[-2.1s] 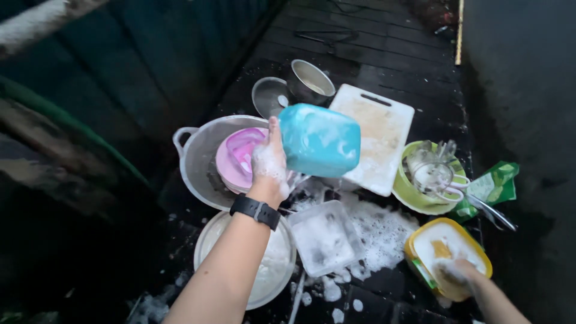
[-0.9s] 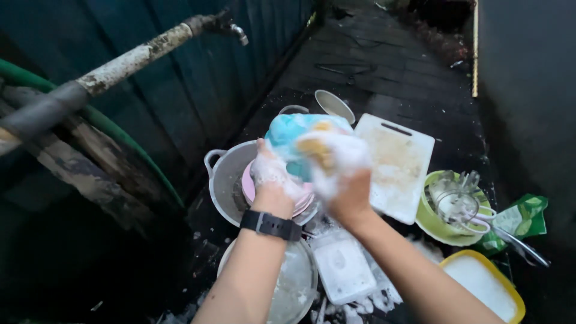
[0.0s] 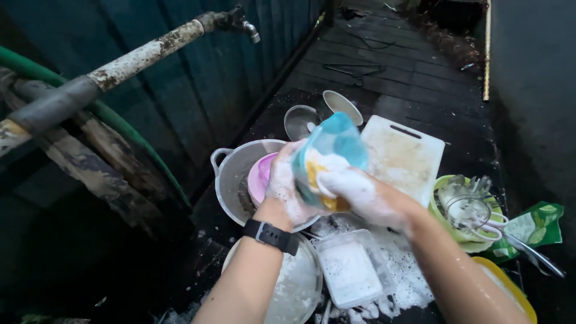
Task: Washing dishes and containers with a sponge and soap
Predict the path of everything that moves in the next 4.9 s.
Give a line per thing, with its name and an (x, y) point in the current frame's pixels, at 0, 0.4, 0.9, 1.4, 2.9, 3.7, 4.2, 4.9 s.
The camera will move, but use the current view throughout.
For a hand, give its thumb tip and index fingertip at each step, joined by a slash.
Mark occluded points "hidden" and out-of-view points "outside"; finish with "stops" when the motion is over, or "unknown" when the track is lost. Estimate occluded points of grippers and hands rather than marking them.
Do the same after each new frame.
blue plastic container: (331, 157) (312, 141) (305, 160) (254, 171) (238, 185) stops
yellow sponge: (322, 183) (316, 150) (301, 161) (288, 171) (474, 295) (366, 118) (370, 108) (387, 137)
clear plastic container: (354, 268) (354, 268) (354, 268) (354, 268) (351, 218) (369, 188) (346, 154) (324, 130)
left hand: (301, 139)/(333, 142) (285, 137)/(318, 126) (282, 146)/(312, 141) (242, 165)/(258, 163) (325, 192)/(320, 203) (344, 150)/(348, 157) (323, 135)/(334, 133) (290, 141)/(313, 135)
right hand: (320, 178)/(308, 175) (334, 157)/(333, 153) (318, 175)/(316, 169) (275, 191)/(281, 178) (459, 312)/(476, 304) (355, 137)/(359, 119) (375, 119)/(364, 118) (371, 145)/(385, 129)

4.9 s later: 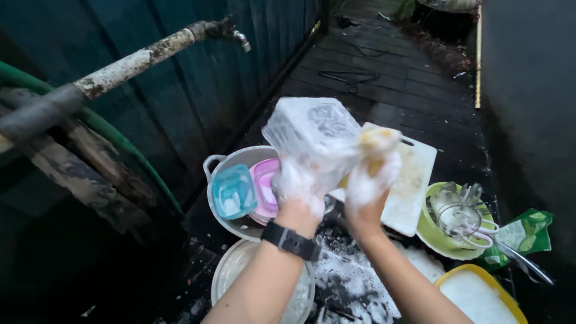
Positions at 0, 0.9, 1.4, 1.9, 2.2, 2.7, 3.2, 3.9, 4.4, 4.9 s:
yellow sponge: (376, 146) (341, 152) (290, 139) (316, 192) (329, 219) (302, 206) (275, 198) (301, 212) (320, 197) (411, 179)
clear plastic container: (313, 140) (306, 188) (298, 190) (297, 211) (282, 201) (250, 174) (247, 158) (262, 171) stops
cream plate with flower pattern: (263, 286) (263, 286) (263, 286) (263, 286) (263, 286) (263, 286) (263, 286) (261, 291) (279, 304) (285, 228)
left hand: (281, 150)/(305, 144) (319, 206)/(277, 113) (287, 160)/(318, 153) (290, 169)/(331, 167) (282, 170)/(312, 164) (242, 154)/(276, 151) (233, 197)/(239, 200) (230, 286)/(213, 288) (255, 298)/(260, 293) (245, 219)/(251, 210)
right hand: (360, 154)/(374, 138) (348, 140)/(333, 137) (317, 175)/(309, 158) (322, 194)/(312, 185) (346, 197)/(322, 210) (298, 204)/(295, 192) (283, 170)/(269, 175) (294, 199)/(290, 213) (318, 182)/(309, 195) (415, 183)/(409, 180)

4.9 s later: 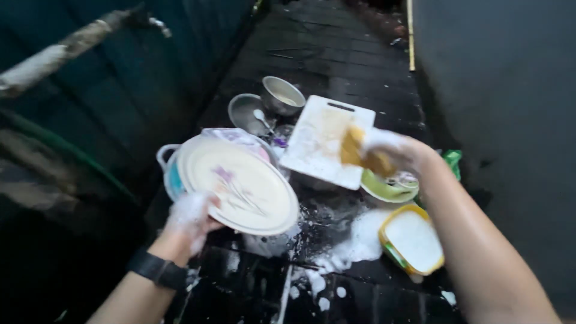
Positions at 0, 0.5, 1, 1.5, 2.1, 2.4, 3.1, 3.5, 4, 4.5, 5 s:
yellow sponge: (362, 150) (425, 251) (357, 148) (317, 173) (356, 126) (332, 128) (261, 144) (289, 168) (359, 156) (267, 220) (337, 215)
cream plate with flower pattern: (239, 184) (271, 141) (286, 143) (278, 176) (286, 166) (279, 157) (297, 171) (262, 153) (284, 168) (284, 171) (265, 207)
left hand: (216, 199)/(222, 192) (234, 165)/(242, 154) (256, 179)/(267, 164) (242, 193)/(255, 183) (225, 176)/(245, 155) (215, 146)/(254, 143) (244, 165)/(251, 158) (232, 154)/(235, 149) (213, 147)/(226, 149) (234, 167)/(256, 163) (214, 191)/(229, 187)
right hand: (365, 153)/(361, 152) (414, 270)/(427, 263) (353, 128)/(345, 126) (307, 180)/(301, 161) (337, 147)/(335, 135) (333, 173)/(331, 145) (273, 163)/(270, 148) (296, 184)/(297, 164) (332, 172)/(325, 146) (287, 231)/(300, 224) (322, 214)/(323, 212)

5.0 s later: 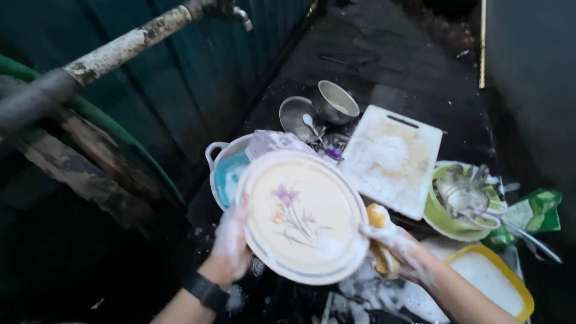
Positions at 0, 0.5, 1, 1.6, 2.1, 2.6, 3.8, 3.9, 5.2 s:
yellow sponge: (379, 232) (405, 259) (386, 252) (404, 255) (393, 210) (535, 82) (550, 195) outside (549, 206)
cream plate with flower pattern: (302, 217) (349, 271) (332, 255) (351, 255) (366, 247) stops
metal fork: (303, 260) (303, 260) (292, 250) (284, 243) (355, 222) outside (529, 148) (503, 169) (459, 195)
left hand: (250, 196)/(264, 191) (311, 278)/(308, 262) (301, 280)/(301, 256) (285, 260)/(283, 251) (348, 229)/(356, 219) (465, 149)/(465, 153) (500, 148)/(502, 158) (480, 164)/(478, 170) (373, 189)/(361, 192)
right hand: (363, 229)/(362, 225) (387, 262)/(383, 260) (374, 253)/(375, 249) (396, 259)/(398, 257) (387, 215)/(388, 206) outside/(558, 42) (565, 171)/(547, 191) outside (535, 207)/(542, 216)

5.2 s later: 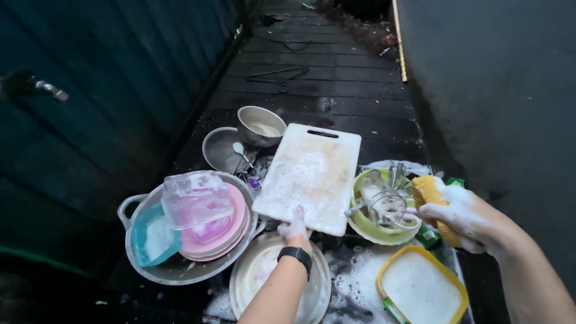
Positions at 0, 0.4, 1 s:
yellow sponge: (433, 205) (436, 204) (410, 278)
white cutting board: (308, 178) (306, 181) (258, 149)
left hand: (299, 207)/(292, 210) (298, 208)/(295, 206) (222, 135)/(230, 134)
right hand: (421, 209)/(430, 215) (426, 209)/(436, 219) (408, 304)/(415, 292)

